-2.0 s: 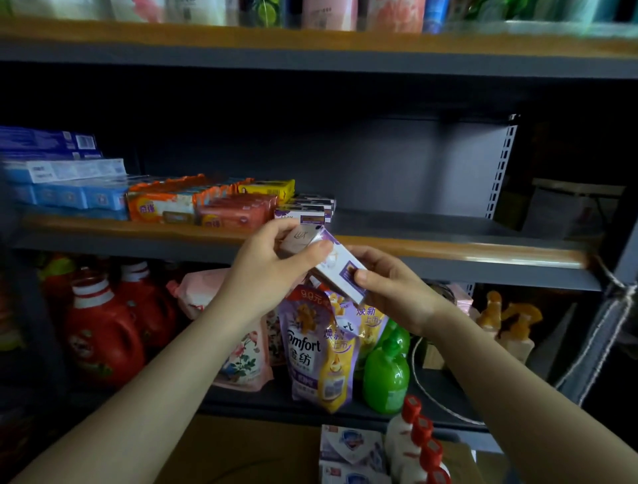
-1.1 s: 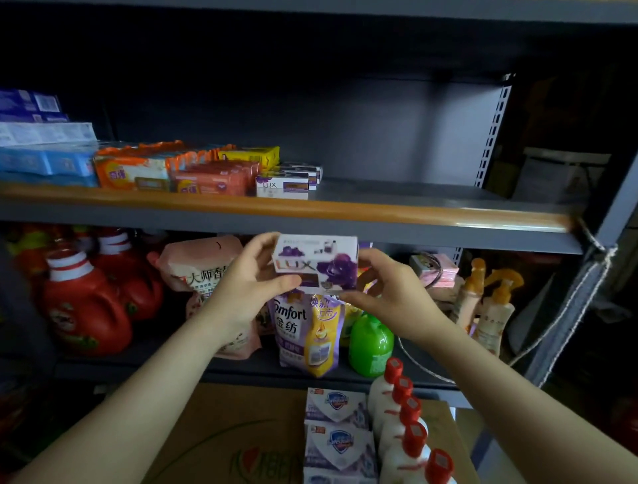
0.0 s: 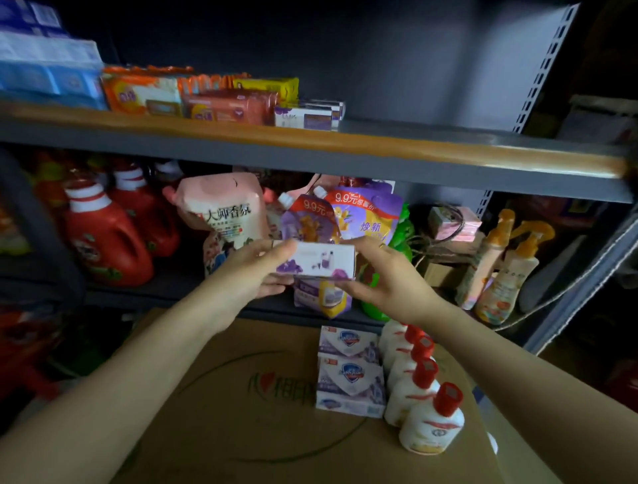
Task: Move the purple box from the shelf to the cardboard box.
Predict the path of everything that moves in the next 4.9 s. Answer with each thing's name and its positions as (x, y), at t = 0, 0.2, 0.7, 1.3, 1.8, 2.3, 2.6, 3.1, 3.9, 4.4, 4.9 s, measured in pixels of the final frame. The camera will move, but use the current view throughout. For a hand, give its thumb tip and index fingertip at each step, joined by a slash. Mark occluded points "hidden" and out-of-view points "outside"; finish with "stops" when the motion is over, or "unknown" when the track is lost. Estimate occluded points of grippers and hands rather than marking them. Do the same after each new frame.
purple and white LUX soap box: (315, 260) (311, 261) (280, 339) (293, 346) stops
purple and white LUX soap box: (303, 119) (303, 119) (303, 119) (303, 119) (303, 119) (303, 119) (298, 121) (309, 122) (282, 108) (267, 207) (270, 273)
left hand: (292, 248)/(297, 247) (290, 268)/(284, 242) (278, 348)/(263, 310) (288, 367)/(273, 316) (266, 215)/(266, 164) (245, 173)/(246, 109) (245, 175)/(245, 114) (249, 169)/(245, 106) (246, 99)/(261, 88) (260, 222)/(279, 220) (255, 267)/(265, 258)
right hand: (338, 281)/(335, 249) (332, 267)/(333, 267) (321, 292)/(323, 300) (352, 293)/(348, 297) (324, 200)/(318, 200) (303, 94)/(303, 90) (316, 117)/(315, 111) (315, 129)/(331, 111) (294, 163)/(325, 81) (266, 240)/(280, 170) (284, 292)/(301, 229)

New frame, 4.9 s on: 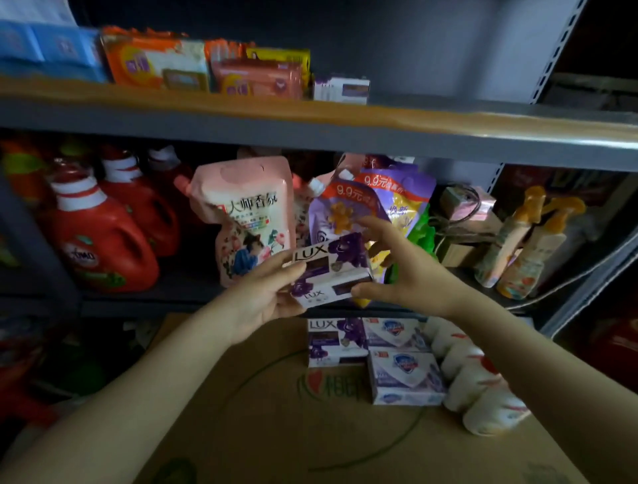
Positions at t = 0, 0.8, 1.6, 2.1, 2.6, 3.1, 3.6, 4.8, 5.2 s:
purple and white LUX soap box: (337, 341) (337, 341) (339, 393) (365, 436) (352, 428) (401, 407) (404, 398) stops
purple and white LUX soap box: (330, 269) (335, 333) (334, 362) (363, 400) (349, 394) (401, 373) (414, 360) stops
purple and white LUX soap box: (341, 91) (341, 91) (341, 91) (341, 91) (341, 91) (341, 91) (341, 91) (349, 1) (333, 68)
lavender Safeguard soap box: (406, 376) (401, 376) (382, 311) (391, 322) (383, 335) (393, 313) stops
left hand: (306, 263)/(311, 252) (329, 363)/(313, 300) (326, 395)/(317, 323) (344, 434)/(344, 360) (333, 428)/(330, 353) (388, 403)/(367, 328) (309, 115)/(296, 68) (291, 27)/(291, 25) (345, 30)/(321, 23)
right hand: (348, 289)/(353, 218) (386, 396)/(381, 341) (375, 330)/(373, 287) (395, 349)/(369, 296) (386, 362)/(350, 306) (391, 298)/(379, 281) (387, 94)/(380, 91) (340, 22)/outside (331, 79)/(321, 71)

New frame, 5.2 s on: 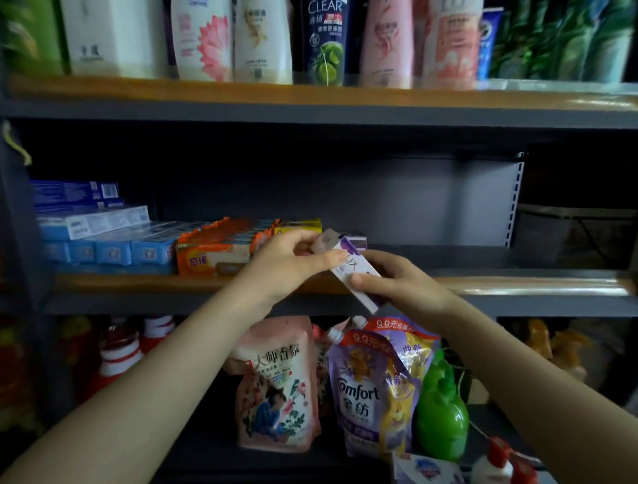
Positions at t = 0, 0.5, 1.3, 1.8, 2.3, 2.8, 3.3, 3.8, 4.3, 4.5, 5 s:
purple and white LUX soap box: (348, 267) (347, 289) (354, 330) (370, 361) (408, 458) outside hidden hidden hidden hidden hidden
purple and white LUX soap box: (354, 240) (354, 240) (354, 240) (354, 240) (354, 240) (354, 240) (354, 240) (346, 241) (346, 240) (347, 241) (359, 218)
left hand: (357, 255)/(337, 238) (312, 270)/(333, 289) (334, 342)/(334, 307) (358, 394)/(346, 330) (396, 461)/(385, 429) outside/(410, 445) (335, 245)/(324, 243) (330, 225)/(314, 235) (328, 226)/(316, 239) (329, 226)/(316, 240) (338, 214)/(318, 202)
right hand: (348, 279)/(338, 265) (381, 284)/(369, 273) (389, 352)/(386, 311) (398, 372)/(398, 339) (429, 429)/(425, 412) (439, 427)/(433, 419) (395, 261)/(392, 258) (359, 243)/(351, 227) (360, 239)/(365, 231) (355, 251)/(357, 217) (368, 232)/(378, 205)

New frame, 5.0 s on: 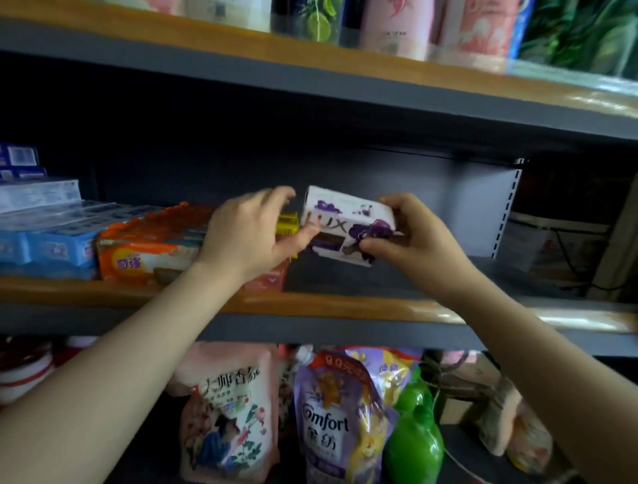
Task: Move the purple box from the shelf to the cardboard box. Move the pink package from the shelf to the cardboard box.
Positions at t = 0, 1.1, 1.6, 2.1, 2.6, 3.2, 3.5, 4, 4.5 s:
purple and white LUX soap box: (346, 226) (341, 410) (351, 428) (378, 481) outside outside stops
pink wrapped soap bar: (265, 280) (265, 280) (265, 280) (265, 280) (265, 280) (265, 280) (265, 280) (265, 280) (248, 275)
left hand: (319, 219)/(295, 198) (306, 409)/(336, 439) (306, 406)/(343, 434) (345, 455)/outside outside outside (317, 393)/(304, 335) (215, 327)/(192, 227) (207, 336)/(195, 245)
right hand: (354, 243)/(370, 211) (382, 383)/(360, 386) (398, 396)/(376, 440) (404, 439)/outside outside outside (384, 377)/(373, 374) (247, 262)/(228, 243) (268, 272)/(275, 260)

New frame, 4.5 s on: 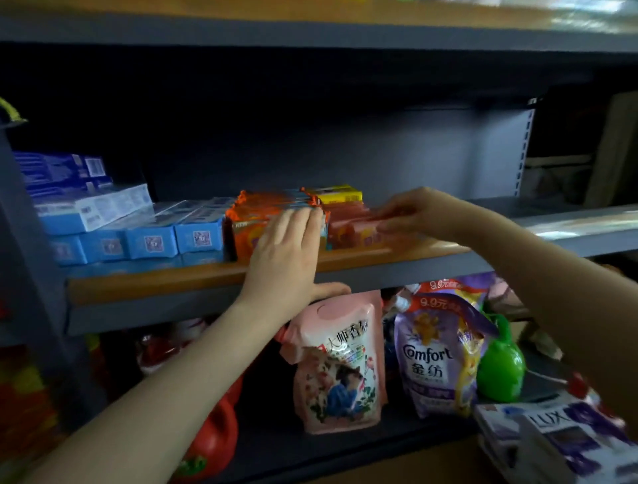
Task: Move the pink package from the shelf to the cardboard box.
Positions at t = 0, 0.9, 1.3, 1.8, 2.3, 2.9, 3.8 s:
pink wrapped soap bar: (365, 233) (410, 271) (443, 321) (479, 369) (496, 446) outside outside
left hand: (347, 291)/(308, 216) (439, 281)/(393, 236) (424, 336)/(416, 298) (414, 342)/(413, 343) (461, 442)/(443, 437) (455, 465)/(427, 455) (349, 275)/(323, 196)
right hand: (377, 228)/(372, 219) (410, 273)/(396, 257) (440, 334)/(437, 302) (493, 343)/(472, 338) (479, 387)/(468, 395) (505, 394)/(496, 393) (384, 218)/(365, 209)

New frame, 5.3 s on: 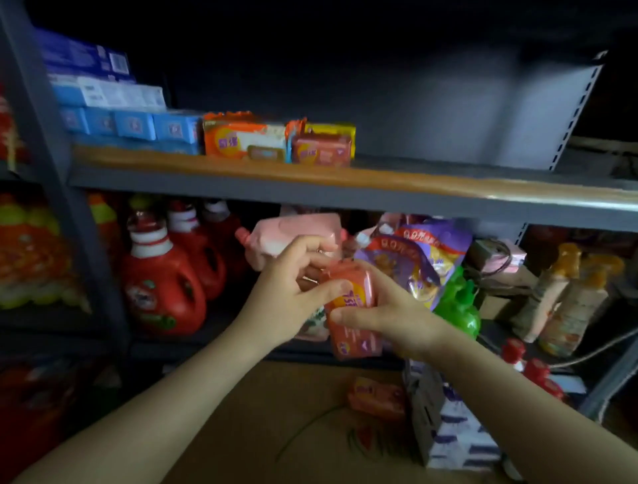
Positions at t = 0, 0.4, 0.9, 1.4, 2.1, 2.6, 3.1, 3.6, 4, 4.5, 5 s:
pink wrapped soap bar: (352, 309) (267, 346) outside hidden outside hidden outside outside outside hidden hidden
left hand: (351, 287)/(339, 250) (179, 328)/(180, 314) unknown
right hand: (327, 313)/(324, 276) (257, 382)/(264, 368) (31, 275)/(31, 279) unknown

